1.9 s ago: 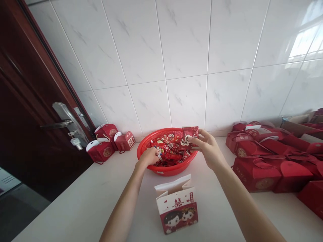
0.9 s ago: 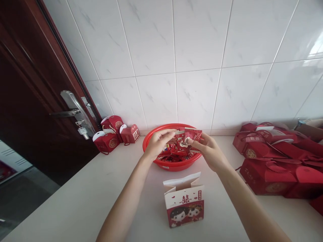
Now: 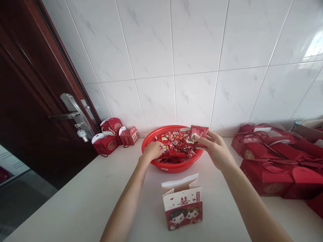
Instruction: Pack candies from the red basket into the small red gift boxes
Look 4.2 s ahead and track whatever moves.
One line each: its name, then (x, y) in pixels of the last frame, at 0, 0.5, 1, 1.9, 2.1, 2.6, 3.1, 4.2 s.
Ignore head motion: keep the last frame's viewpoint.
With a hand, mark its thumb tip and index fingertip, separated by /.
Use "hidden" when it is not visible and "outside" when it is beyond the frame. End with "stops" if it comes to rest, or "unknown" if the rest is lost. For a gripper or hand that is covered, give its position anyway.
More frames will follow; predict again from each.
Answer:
small red wrapped candy: hidden hidden (163, 139) (176, 140) (175, 142) (172, 141) (173, 143) (176, 149)
left hand: (162, 153)/(164, 154) (157, 158)/(158, 156) (167, 138)/(167, 128) (177, 143)/(176, 132) (176, 145)/(177, 136) (173, 143)/(177, 136) (176, 146)/(178, 138) (183, 149)/(180, 138)

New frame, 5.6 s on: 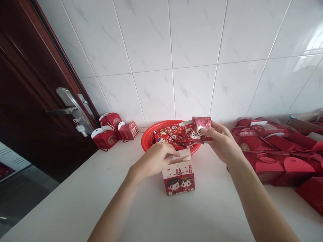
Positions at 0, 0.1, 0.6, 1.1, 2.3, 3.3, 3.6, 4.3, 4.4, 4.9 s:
red candy packet with white label: (201, 129) (200, 129) (186, 137) (180, 141) (180, 153) hidden hidden hidden hidden hidden
red candy packet with pale edge: (187, 129) (186, 130) hidden hidden (187, 131) (187, 131) (187, 132) (178, 138) (177, 138) (180, 142)
left hand: (175, 156)/(182, 161) (177, 158)/(184, 163) (184, 142)/(178, 130) (181, 137)/(180, 135) (176, 150)/(179, 148) (177, 153)/(178, 163) (174, 154)/(184, 156) (185, 144)/(184, 138) (185, 143)/(185, 138) (184, 146)/(181, 150)
right hand: (199, 128)/(195, 123) (198, 129)/(194, 123) (185, 140)/(182, 128) (186, 142)/(183, 133) (197, 130)/(195, 125) (197, 131)/(195, 126) (197, 130)/(194, 124) (189, 137)/(186, 130) (188, 139)/(184, 131) (190, 138)/(186, 133)

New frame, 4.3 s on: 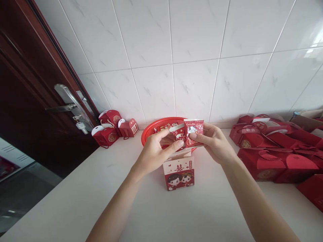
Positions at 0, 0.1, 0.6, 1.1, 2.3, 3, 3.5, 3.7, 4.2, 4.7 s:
square red patterned candy packet: (194, 132) (193, 134) (196, 134) (197, 132) (199, 127) (201, 129) (203, 129) (202, 130) (193, 133) (190, 141)
red candy packet with pale edge: (178, 134) (176, 135) (180, 139) (181, 138) (182, 133) (179, 133) (178, 148) (176, 150) stops
left hand: (185, 141)/(184, 135) (185, 140)/(185, 135) (184, 143)/(181, 147) (185, 139)/(181, 148) (186, 141)/(183, 130) (178, 134)/(174, 126) (174, 147)/(176, 141) (174, 150)/(175, 145) (172, 149)/(171, 147) (168, 150)/(170, 150)
right hand: (189, 134)/(186, 127) (188, 136)/(184, 128) (190, 135)/(186, 130) (191, 132)/(188, 127) (193, 126)/(192, 122) (194, 128)/(194, 125) (197, 128)/(196, 126) (196, 130)/(195, 127) (190, 137)/(186, 135) (182, 147)/(179, 144)

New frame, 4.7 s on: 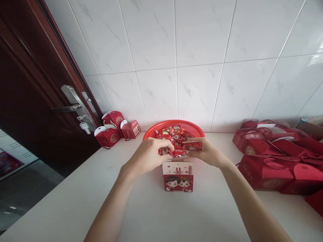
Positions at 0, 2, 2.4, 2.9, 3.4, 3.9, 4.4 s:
square red patterned candy packet: (192, 145) (202, 139) (187, 142) (179, 151) (176, 159) hidden hidden
left hand: (169, 154)/(172, 154) (174, 153)/(183, 153) (180, 147)/(181, 149) (169, 139)/(168, 127) (169, 140)/(169, 132) (168, 142)/(172, 135) (170, 152)/(173, 151)
right hand: (184, 152)/(181, 148) (196, 137)/(196, 135) (184, 144)/(183, 145) (180, 151)/(178, 151) (182, 158)/(175, 157) (182, 158)/(168, 160) (186, 160)/(172, 165)

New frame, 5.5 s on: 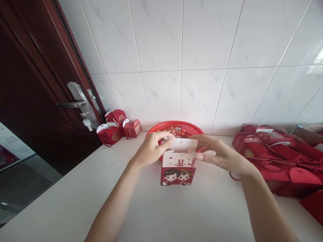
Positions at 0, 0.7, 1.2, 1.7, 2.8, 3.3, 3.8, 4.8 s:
paper gift box with cartoon wedding couple: (179, 164) (186, 154) (188, 154) (187, 153) (183, 167) (185, 164) (194, 162) (190, 155)
left hand: (176, 139)/(175, 146) (179, 136)/(180, 133) (181, 135)/(180, 136) (177, 132)/(175, 142) (174, 134)/(172, 129) (165, 130)/(170, 127) (179, 136)/(180, 135) (174, 132)/(170, 144)
right hand: (193, 154)/(186, 144) (197, 138)/(201, 148) (198, 136)/(201, 145) (198, 135)/(204, 146) (199, 142)/(199, 137) (199, 138)/(200, 132) (205, 134)/(205, 130) (207, 133)/(207, 139)

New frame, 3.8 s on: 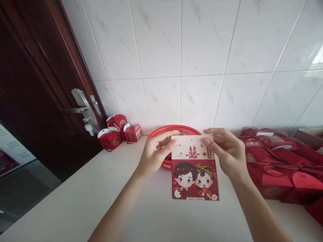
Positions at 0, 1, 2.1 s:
paper gift box with cartoon wedding couple: (194, 167) (189, 160) (191, 166)
left hand: (179, 141)/(180, 140) (174, 137)/(170, 149) (180, 143)/(171, 156)
right hand: (204, 139)/(205, 135) (207, 138)/(206, 144) (203, 146)/(201, 149)

